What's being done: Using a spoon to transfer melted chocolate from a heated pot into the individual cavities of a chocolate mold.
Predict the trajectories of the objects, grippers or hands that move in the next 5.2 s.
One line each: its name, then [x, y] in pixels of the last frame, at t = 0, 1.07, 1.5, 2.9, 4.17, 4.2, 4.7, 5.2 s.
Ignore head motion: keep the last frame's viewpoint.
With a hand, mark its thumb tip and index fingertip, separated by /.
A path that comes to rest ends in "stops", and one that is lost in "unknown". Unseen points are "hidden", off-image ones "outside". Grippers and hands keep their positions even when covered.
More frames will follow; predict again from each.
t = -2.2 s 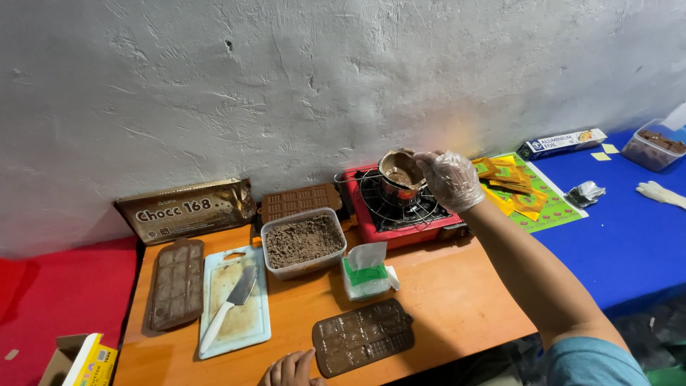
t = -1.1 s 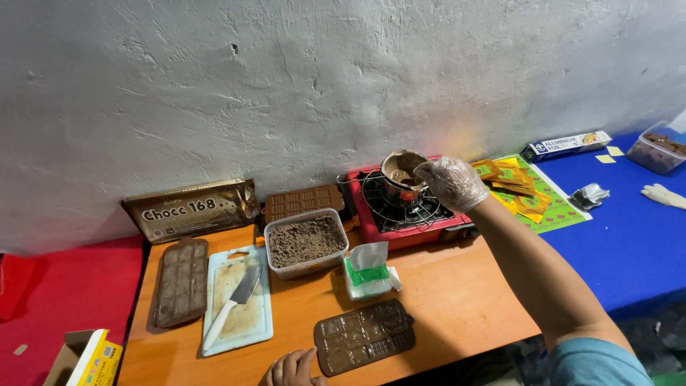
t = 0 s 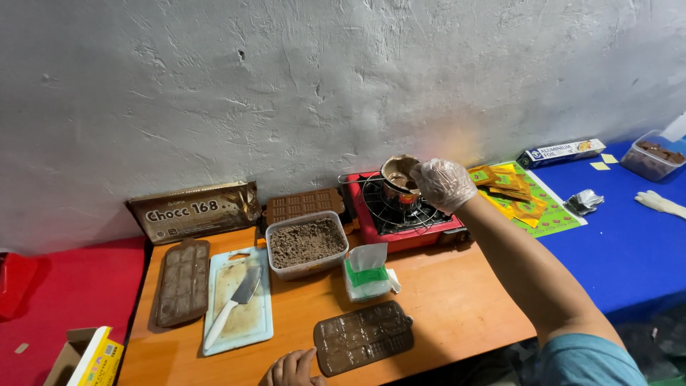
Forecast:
metal spoon: [408, 177] [409, 175] [410, 175] [437, 156] [427, 177] stops
right hand: [415, 173]/[420, 179] [413, 169]/[416, 176] [417, 166]/[421, 173] [468, 151]/[461, 152] [457, 174]/[452, 175] stops

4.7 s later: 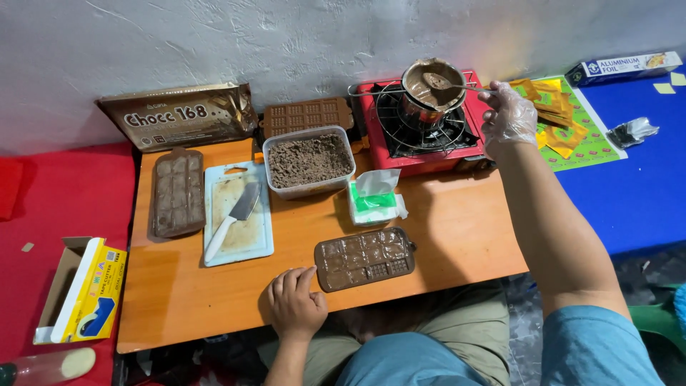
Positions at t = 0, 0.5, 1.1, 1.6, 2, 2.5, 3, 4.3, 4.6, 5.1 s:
metal spoon: [459, 86] [456, 87] [466, 85] [458, 151] [420, 256] [402, 274] [383, 282] [380, 286] [378, 289] [395, 288]
right hand: [499, 83]/[492, 86] [498, 89]/[491, 89] [512, 93]/[502, 93] [517, 153]/[502, 153] [463, 248]/[450, 246] [437, 272]/[426, 268] [410, 286]/[402, 281] [410, 292]/[403, 286] [408, 296]/[401, 290] [425, 296]/[419, 290]

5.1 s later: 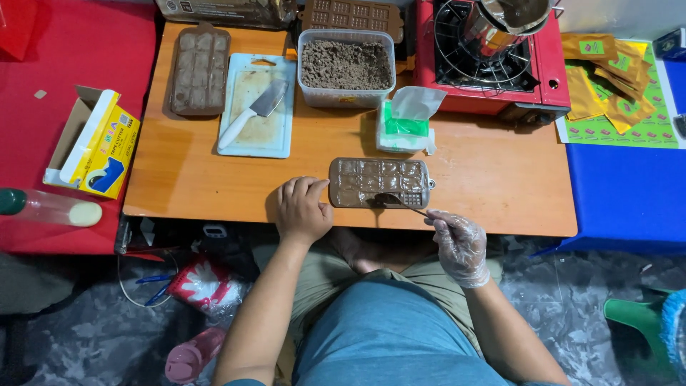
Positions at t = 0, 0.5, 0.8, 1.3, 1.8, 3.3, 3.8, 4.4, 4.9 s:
metal spoon: [407, 207] [408, 207] [399, 209] [397, 208] [406, 199] [384, 200] [390, 202] [397, 203] [391, 203]
right hand: [436, 221]/[431, 214] [436, 221]/[431, 214] [431, 224]/[426, 218] [428, 221]/[424, 218] [434, 213]/[429, 206] [410, 215]/[404, 208] [413, 217]/[409, 209] [421, 218]/[416, 210] [413, 216]/[410, 209]

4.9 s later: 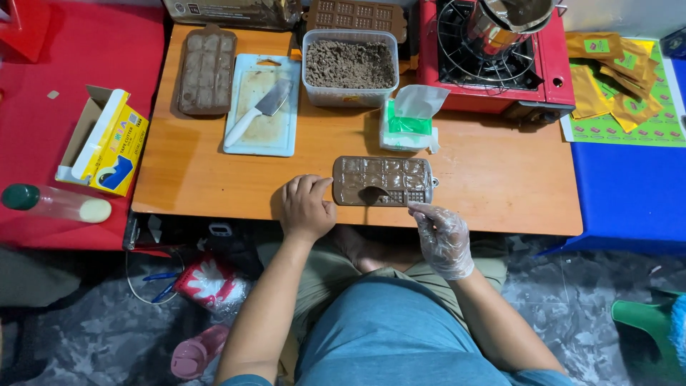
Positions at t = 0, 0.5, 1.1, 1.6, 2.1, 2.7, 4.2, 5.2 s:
metal spoon: [394, 199] [395, 199] [407, 193] [422, 182] [433, 177] outside outside [442, 164]
right hand: [416, 212]/[413, 206] [418, 212]/[415, 205] [448, 187]/[438, 188] [468, 178]/[460, 180] [480, 174]/[473, 176] outside outside [499, 167]/[483, 166]

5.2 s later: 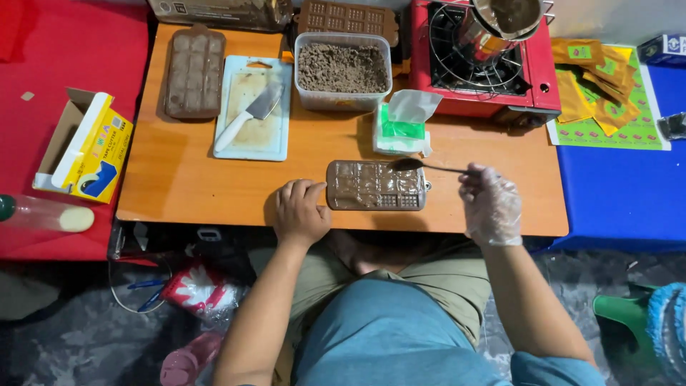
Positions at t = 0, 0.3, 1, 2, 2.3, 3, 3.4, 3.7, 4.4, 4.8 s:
metal spoon: [434, 167] [402, 199] [411, 205] [407, 203] [418, 201] [408, 199] [409, 199] [418, 201] stops
right hand: [491, 170]/[474, 169] [439, 204]/[432, 205] [442, 210]/[437, 211] [438, 209]/[433, 209] [451, 206]/[448, 207] [437, 204]/[434, 206] [438, 205]/[435, 207] [452, 206]/[448, 207] [451, 211]/[447, 212] [443, 212]/[442, 212]

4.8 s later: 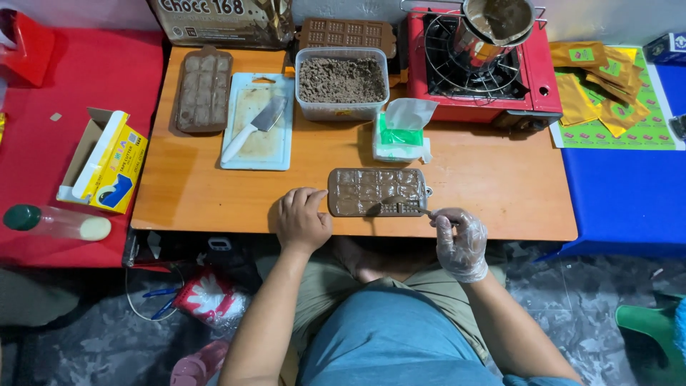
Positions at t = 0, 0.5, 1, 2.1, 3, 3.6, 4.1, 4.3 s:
metal spoon: [413, 207] [407, 205] [407, 215] [380, 209] [381, 209] [394, 213] [407, 213] [404, 214]
right hand: [440, 215]/[439, 216] [432, 211]/[432, 212] [432, 223]/[432, 225] [404, 216]/[406, 215] [408, 215]/[409, 214] [418, 222]/[420, 221] [437, 223]/[436, 223] [429, 221]/[431, 222]

